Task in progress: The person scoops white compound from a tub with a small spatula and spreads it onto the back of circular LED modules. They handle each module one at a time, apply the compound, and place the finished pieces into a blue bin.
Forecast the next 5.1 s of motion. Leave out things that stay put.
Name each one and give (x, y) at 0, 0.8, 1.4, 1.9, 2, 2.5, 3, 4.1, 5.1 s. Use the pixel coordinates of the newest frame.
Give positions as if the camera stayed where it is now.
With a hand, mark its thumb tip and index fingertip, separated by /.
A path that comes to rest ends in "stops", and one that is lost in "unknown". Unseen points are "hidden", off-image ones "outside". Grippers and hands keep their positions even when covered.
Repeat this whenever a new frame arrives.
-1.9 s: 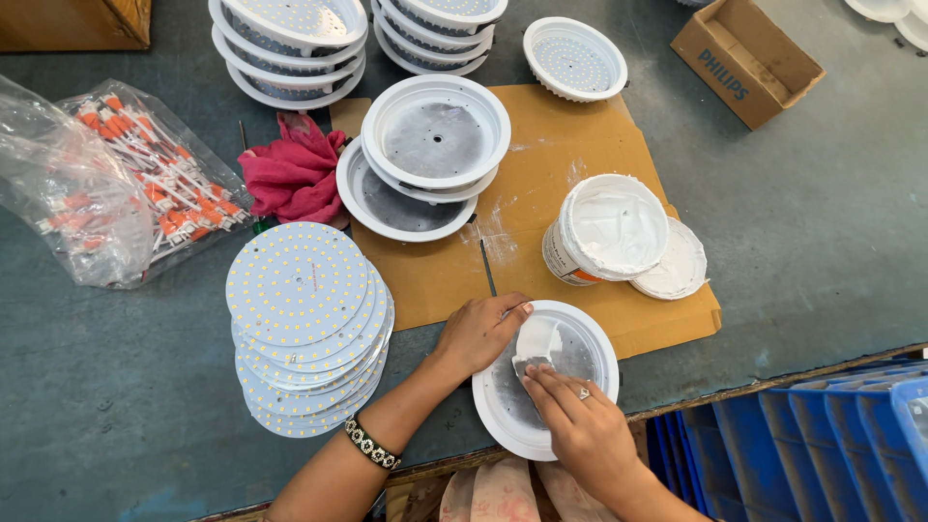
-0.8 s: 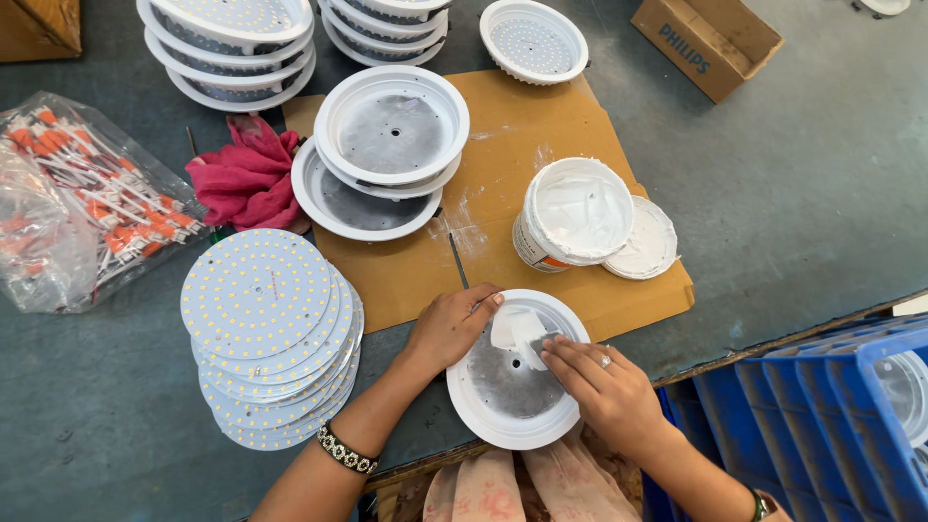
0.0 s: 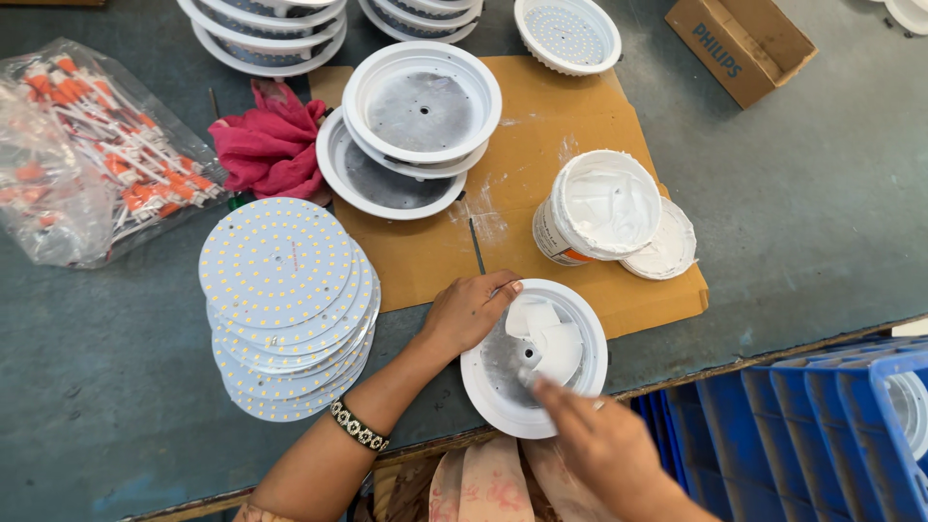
small metal spatula: (538, 383) (518, 384) (535, 329) (505, 340) (500, 338) (527, 374) (544, 372) (627, 369) (610, 367)
round white lamp housing: (532, 358) (535, 354) (534, 356) (538, 354) (538, 354) (536, 354) (533, 356) (530, 333) (536, 372)
left hand: (517, 285)/(514, 290) (519, 284)/(523, 285) (520, 284)/(522, 284) (521, 283)/(524, 281) (520, 281)/(522, 281) (521, 281)/(523, 280) (517, 284)/(520, 284) (496, 269)/(493, 268) (515, 306)/(517, 297)
right hand: (558, 419)/(541, 383) (543, 428)/(519, 396) (560, 357)/(537, 334) (536, 373)/(508, 343) (525, 372)/(499, 341) (558, 412)/(526, 389) (565, 413)/(546, 386) (627, 376)/(622, 353) (595, 359)/(597, 340)

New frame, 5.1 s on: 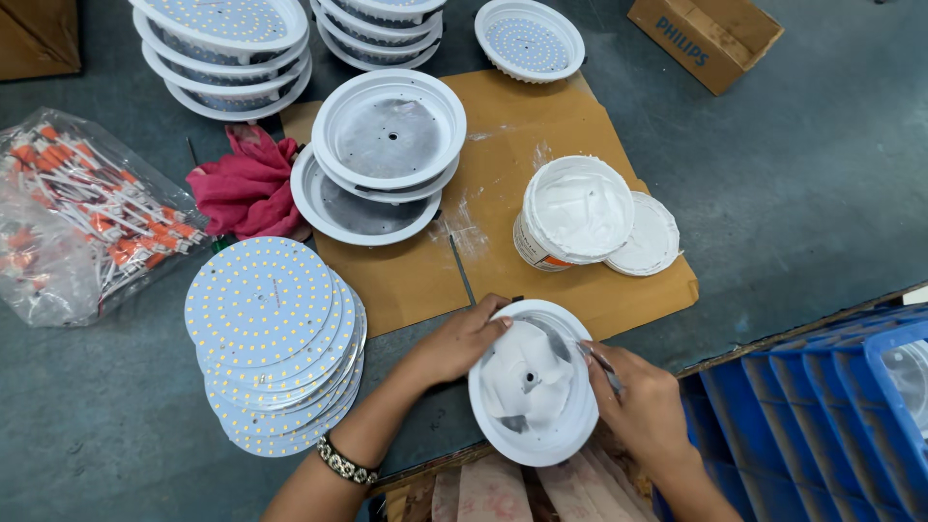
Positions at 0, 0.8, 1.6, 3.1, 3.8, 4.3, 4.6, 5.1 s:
small metal spatula: (605, 370) (602, 385) (557, 395) (528, 350) (513, 400) (575, 415) (623, 368) (626, 347)
round white lamp housing: (534, 381) (542, 384) (542, 386) (545, 386) (550, 383) (549, 385) (545, 382) (514, 338)
left hand: (506, 317)/(509, 308) (516, 324)/(516, 312) (517, 321)/(520, 309) (522, 315)/(529, 307) (526, 313)/(535, 307) (526, 317)/(536, 309) (519, 315)/(530, 305) (462, 301)/(449, 272)
right hand: (589, 363)/(589, 344) (593, 391)/(587, 367) (584, 428)/(562, 398) (549, 366)/(533, 349) (545, 427)/(513, 405) (617, 445)/(586, 429) (645, 377)/(636, 362) (638, 354)/(633, 334)

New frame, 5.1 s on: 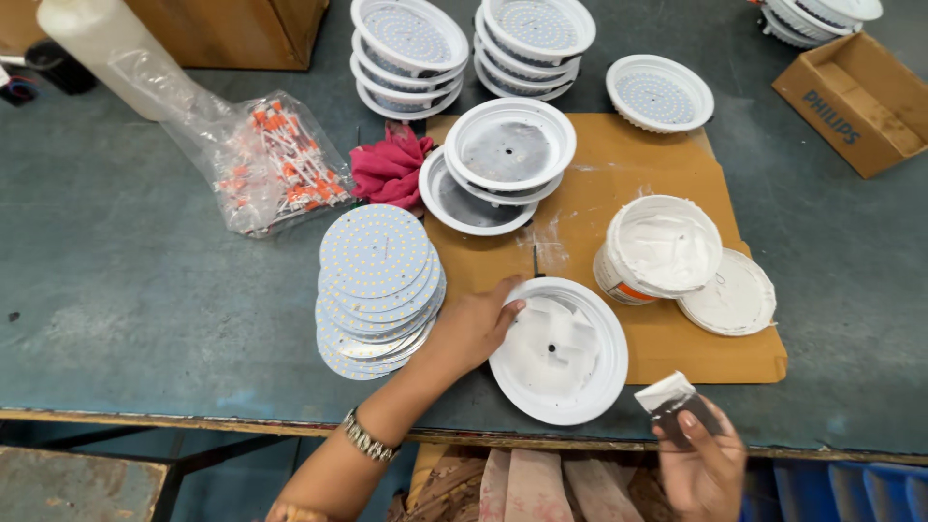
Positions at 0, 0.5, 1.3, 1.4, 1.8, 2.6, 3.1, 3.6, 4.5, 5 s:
small metal spatula: (677, 407) (643, 398) (638, 406) (619, 404) (578, 369) (590, 379) (579, 323) (572, 348) (612, 320) (617, 322)
circular LED board: (374, 251) (372, 255) (537, 306) (547, 314) (546, 324) (519, 286) (549, 331) (539, 315) (549, 336) (559, 344)
left hand: (518, 304)/(515, 278) (420, 280)/(379, 191) (493, 318)/(546, 234) (508, 341)/(552, 237) (522, 376)/(548, 252) (495, 322)/(507, 219) (525, 392)/(556, 255) (513, 351)/(546, 241) (523, 390)/(563, 261) (542, 429)/(568, 273)
right hand: (688, 418)/(689, 398) (653, 406)/(654, 392) (638, 421)/(635, 395) (622, 414)/(619, 389) (581, 376)/(576, 349) (598, 389)/(594, 364) (585, 342)/(581, 307) (588, 377)/(577, 342) (612, 330)/(604, 305) (623, 326)/(618, 306)

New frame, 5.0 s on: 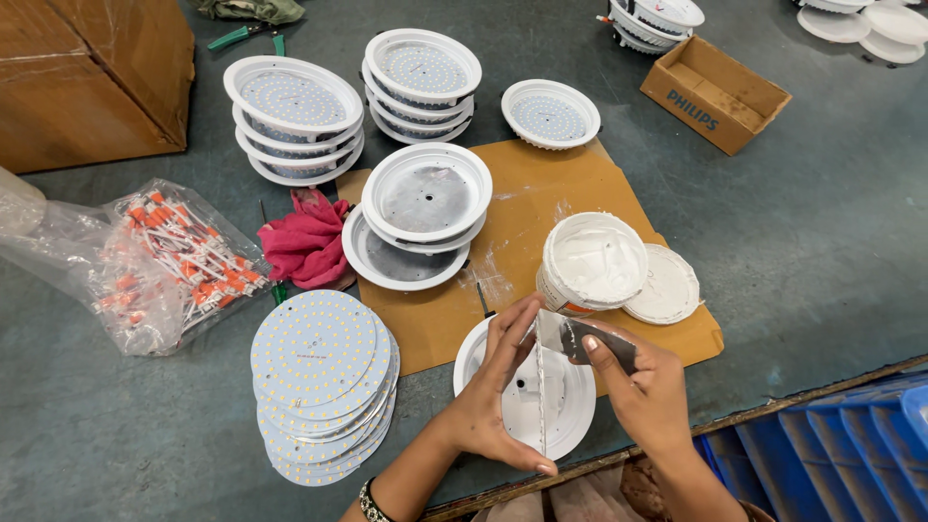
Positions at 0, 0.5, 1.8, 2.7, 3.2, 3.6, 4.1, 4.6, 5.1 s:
small metal spatula: (584, 341) (584, 349) (556, 383) (529, 402) (578, 390) (560, 371) (581, 374) (535, 411) (652, 301)
circular LED board: (541, 383) (534, 378) (522, 364) (508, 352) (507, 358) (517, 370) (515, 372) (503, 355) (493, 345)
left hand: (548, 477)/(529, 307) (549, 468)/(524, 302) (530, 442)/(503, 284) (486, 392)/(499, 286) (476, 405)/(509, 283) (489, 421)/(521, 292) (478, 420)/(525, 292) (484, 404)/(498, 281) (477, 391)/(477, 274)
right hand: (592, 345)/(580, 325) (576, 349)/(564, 332) (553, 391)/(544, 357) (550, 427)/(535, 400) (589, 402)/(574, 376) (568, 375)/(554, 351) (593, 386)/(576, 358) (557, 432)/(543, 406) (655, 308)/(649, 289)

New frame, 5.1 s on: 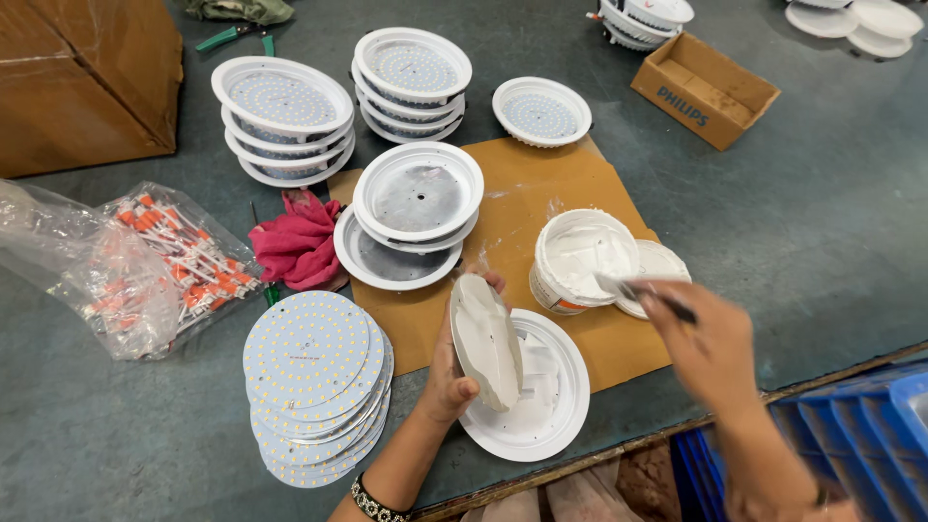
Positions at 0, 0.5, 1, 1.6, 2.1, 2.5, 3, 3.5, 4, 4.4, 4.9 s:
small metal spatula: (644, 296) (627, 276) (622, 277) (543, 369) (607, 362) (566, 368) (581, 338) (557, 342) (550, 438) (571, 354) (562, 380)
circular LED board: (486, 342) (489, 340) (495, 335) (494, 338) (512, 358) (510, 361) (514, 362) (522, 366) (500, 345) (515, 372) (515, 370)
left hand: (469, 388)/(470, 272) (466, 379)/(481, 271) (423, 318)/(493, 278) (420, 310)/(497, 276) (466, 383)/(503, 275) (474, 394)/(500, 278) (491, 416)/(497, 282) (505, 419)/(506, 284) (484, 392)/(476, 273) (481, 413)/(508, 289) (488, 412)/(504, 288)
right hand: (646, 303)/(641, 284) (623, 275)/(608, 265) (622, 282)/(613, 265) (579, 392)/(551, 381) (610, 372)/(595, 345) (579, 378)/(561, 352) (584, 344)/(571, 324) (571, 354)/(556, 332) (575, 445)/(565, 431) (593, 367)/(573, 341) (589, 398)/(574, 381)

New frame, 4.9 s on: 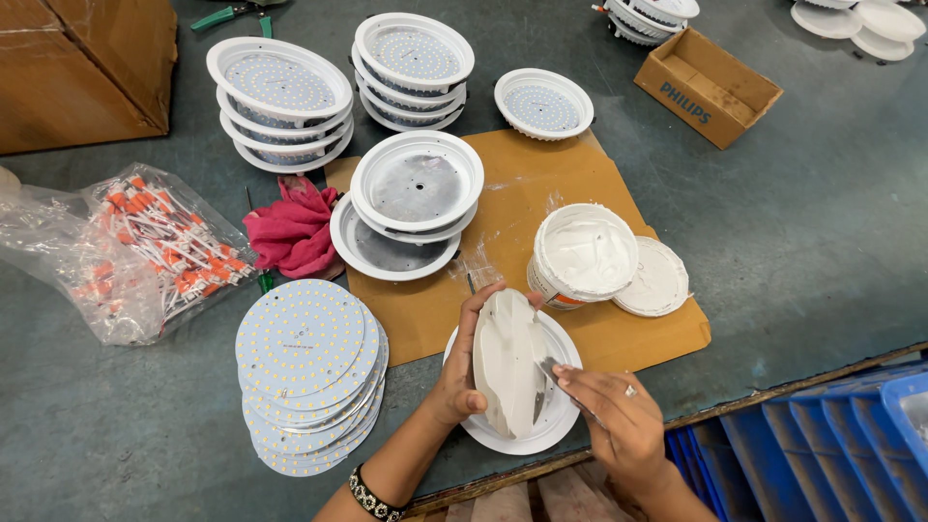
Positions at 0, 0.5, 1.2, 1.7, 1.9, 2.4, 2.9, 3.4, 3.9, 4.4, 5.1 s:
small metal spatula: (557, 376) (590, 422) (587, 355) (564, 340) (555, 355) (532, 385) (553, 373) (512, 336) (522, 339) (548, 334) (514, 363)
circular LED board: (510, 364) (507, 353) (523, 370) (529, 363) (520, 356) (517, 351) (517, 350) (516, 348) (513, 349) (519, 347) (509, 337)
left hand: (482, 406)/(501, 282) (487, 402)/(482, 278) (514, 436)/(514, 292) (526, 431)/(517, 281) (519, 415)/(509, 275) (492, 388)/(508, 276) (489, 381)/(510, 278) (495, 384)/(505, 273) (490, 389)/(503, 273) (504, 390)/(504, 270) (470, 342)/(508, 275)
right hand: (582, 394)/(568, 376) (598, 432)/(587, 412) (582, 358)/(577, 334) (562, 344)/(560, 322) (559, 360)/(552, 337) (544, 395)/(534, 370) (567, 385)/(558, 364) (525, 358)/(516, 329) (545, 358)/(529, 332) (541, 337)/(534, 311) (548, 384)/(522, 366)

